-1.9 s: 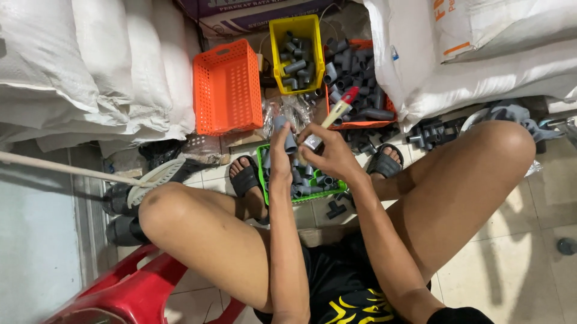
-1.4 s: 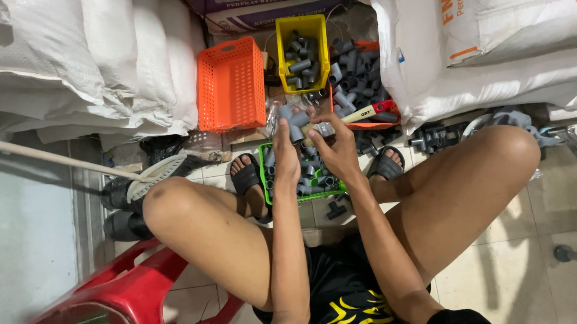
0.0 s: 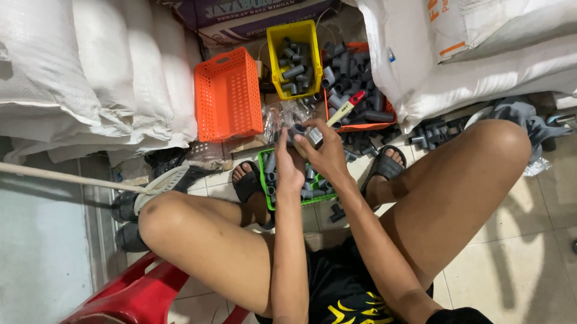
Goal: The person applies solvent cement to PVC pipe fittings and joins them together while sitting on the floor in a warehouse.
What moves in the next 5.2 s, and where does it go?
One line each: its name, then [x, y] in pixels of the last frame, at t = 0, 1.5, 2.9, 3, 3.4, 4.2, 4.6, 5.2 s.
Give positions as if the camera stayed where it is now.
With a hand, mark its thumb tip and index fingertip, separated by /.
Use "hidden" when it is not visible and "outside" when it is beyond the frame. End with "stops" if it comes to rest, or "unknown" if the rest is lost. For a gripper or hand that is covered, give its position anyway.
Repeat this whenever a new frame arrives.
paintbrush with cream and red handle: [334, 118] [328, 114] [330, 139] [334, 137] [334, 135] [337, 134] [345, 133] [338, 136]
grey PVC tee fitting: [296, 134] [293, 181] hidden hidden hidden hidden hidden hidden
left hand: [284, 131]/[290, 128] [314, 184]/[294, 171] [297, 130]/[305, 131] [297, 131]/[299, 131] [299, 131]/[300, 131] [305, 130]/[303, 124] [308, 129]/[313, 118] [292, 127]/[291, 125]
right hand: [296, 138]/[301, 126] [323, 133]/[320, 133] [309, 140]/[305, 132] [315, 136]/[313, 130] [313, 135]/[312, 129] [315, 134]/[314, 126] [320, 131]/[321, 123] [312, 130]/[312, 125]

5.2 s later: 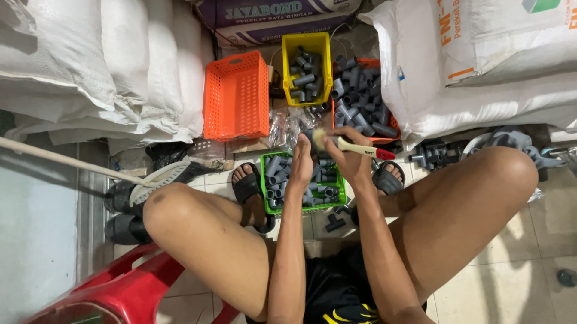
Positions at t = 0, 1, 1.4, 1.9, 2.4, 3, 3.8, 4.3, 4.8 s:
paintbrush with cream and red handle: [352, 148] [347, 148] [356, 145] [355, 147] [354, 148] [334, 147] [336, 151] [329, 148] [332, 156]
dark grey PVC fitting: [310, 140] [304, 135] [308, 139] [305, 141] [305, 138] [302, 137] [302, 143] [292, 140] [283, 145]
left hand: [306, 135]/[303, 133] [304, 136]/[304, 130] [315, 141]/[311, 135] [301, 129]/[304, 127] [315, 135]/[310, 131] [300, 121]/[306, 115] [292, 127]/[314, 129] [283, 119]/[307, 128] [268, 129]/[286, 134]
right hand: [326, 139]/[327, 134] [321, 151]/[323, 143] [326, 147]/[329, 140] [324, 143]/[323, 136] [327, 136]/[332, 131] [319, 142]/[318, 137] [309, 153]/[309, 149] [309, 159]/[308, 154] [321, 171]/[322, 167]

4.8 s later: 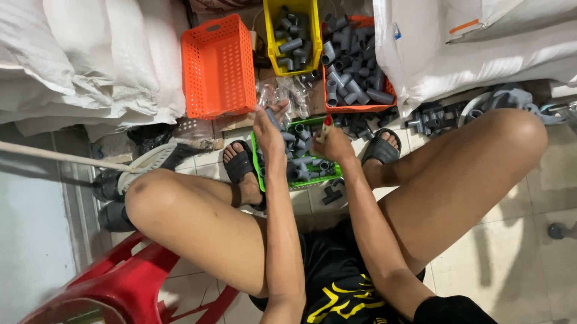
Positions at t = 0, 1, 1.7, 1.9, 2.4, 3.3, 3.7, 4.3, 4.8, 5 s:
paintbrush with cream and red handle: [325, 131] [325, 150] stops
dark grey PVC fitting: [272, 121] [277, 128] [282, 112] [292, 107] [299, 110] [304, 115] [299, 113] [304, 125] [310, 123] [310, 125]
grey PVC tee fitting: [325, 167] [324, 165] [327, 103] [332, 103] [341, 103] [338, 109] [335, 110] [342, 109] stops
left hand: [254, 104]/[275, 108] [261, 108]/[273, 114] [282, 108]/[276, 99] [297, 101]/[286, 96] [305, 106]/[297, 100] [321, 117]/[314, 105] [298, 104]/[303, 112] [315, 125]/[312, 117] [325, 123]/[321, 110] [323, 121]/[319, 117]
right hand: [315, 146]/[316, 142] [316, 166]/[320, 165] [320, 101]/[326, 89] [327, 102]/[332, 89] [323, 103]/[323, 99] [314, 111]/[324, 107] [307, 116]/[319, 105] [320, 107]/[324, 120] [327, 102]/[330, 118] [328, 108]/[333, 117]

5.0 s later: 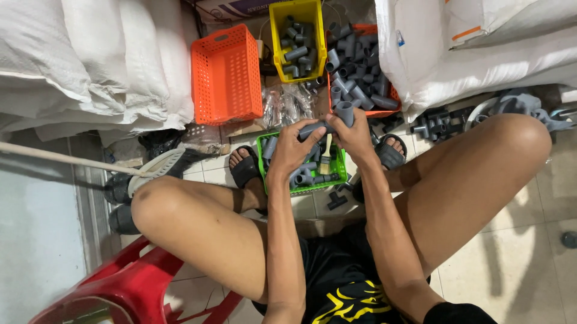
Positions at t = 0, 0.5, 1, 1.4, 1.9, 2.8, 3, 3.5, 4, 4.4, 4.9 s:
grey PVC tee fitting: [342, 115] [347, 120] [343, 121] [345, 120] [346, 120] [345, 119] [345, 118] [332, 124] [317, 118] [318, 121] [296, 139]
left hand: [324, 127]/[321, 122] [320, 127]/[325, 135] [321, 128]/[328, 137] [322, 128]/[331, 141] [322, 128]/[332, 142] [324, 128]/[326, 148] [325, 126]/[327, 146] [316, 133]/[319, 143] [306, 126]/[310, 137] [300, 130]/[308, 144] [291, 121]/[300, 130]
right hand: [330, 114]/[334, 123] [329, 125]/[331, 123] [330, 129]/[334, 127] [332, 128]/[337, 129] [333, 125]/[337, 131] [332, 122]/[337, 130] [330, 118]/[336, 128] [323, 126]/[326, 130] [330, 110]/[327, 108] [321, 121]/[318, 123] [303, 141]/[302, 136]

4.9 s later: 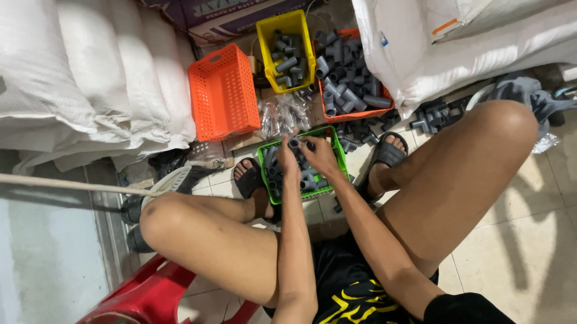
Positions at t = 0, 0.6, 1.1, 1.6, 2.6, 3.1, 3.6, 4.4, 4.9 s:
dark grey PVC fitting: [308, 146] [301, 143] [301, 136] [293, 132] [302, 143] [300, 140] [294, 141] [301, 138] [301, 138]
grey PVC tee fitting: [294, 145] [283, 140] [281, 141] [263, 135] [275, 135] [281, 131] [272, 138] [280, 135] [281, 128]
left hand: [287, 128]/[297, 136] [290, 128]/[288, 131] [290, 127]/[294, 142] [270, 126]/[267, 126] [287, 125]/[282, 131] [270, 125]/[285, 127] [285, 128]/[279, 127] [273, 126]/[282, 129] [291, 126]/[283, 127]
right hand: [300, 146]/[299, 142] [294, 138]/[294, 135] [292, 138]/[298, 130] [296, 135]/[297, 126] [293, 142]/[300, 152] [290, 138]/[290, 138] [286, 149]/[282, 135] [289, 142]/[292, 141] [293, 143]/[301, 134]

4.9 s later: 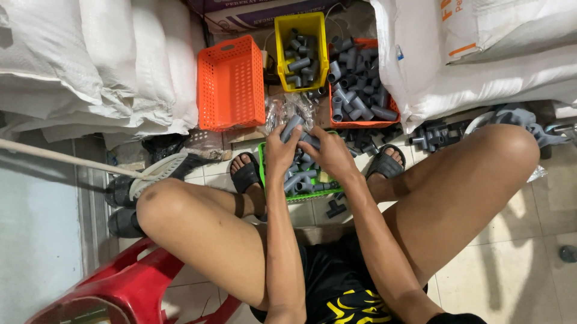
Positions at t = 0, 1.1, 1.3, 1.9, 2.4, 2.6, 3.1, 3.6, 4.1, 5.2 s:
dark grey PVC fitting: [311, 140] [315, 140] [317, 142] [317, 139] [319, 140] [321, 142] [320, 147] [324, 142] [320, 139] [314, 138]
grey PVC tee fitting: [292, 129] [298, 128] [298, 127] [299, 130] [300, 133] [301, 133] [302, 137] [306, 132] [294, 131] [290, 130]
left hand: [303, 128]/[293, 128] [305, 123]/[304, 131] [305, 122]/[304, 129] [305, 124]/[306, 134] [309, 128]/[307, 128] [309, 129]/[309, 132] [311, 132]/[308, 138] [319, 127]/[310, 133] [302, 124]/[301, 142] [299, 124]/[307, 128]
right hand: [303, 145]/[311, 137] [322, 127]/[321, 147] [321, 125]/[317, 143] [323, 124]/[325, 147] [325, 130]/[322, 149] [326, 131]/[322, 147] [324, 134]/[319, 146] [323, 126]/[322, 138] [308, 146]/[311, 134] [300, 149]/[304, 131]

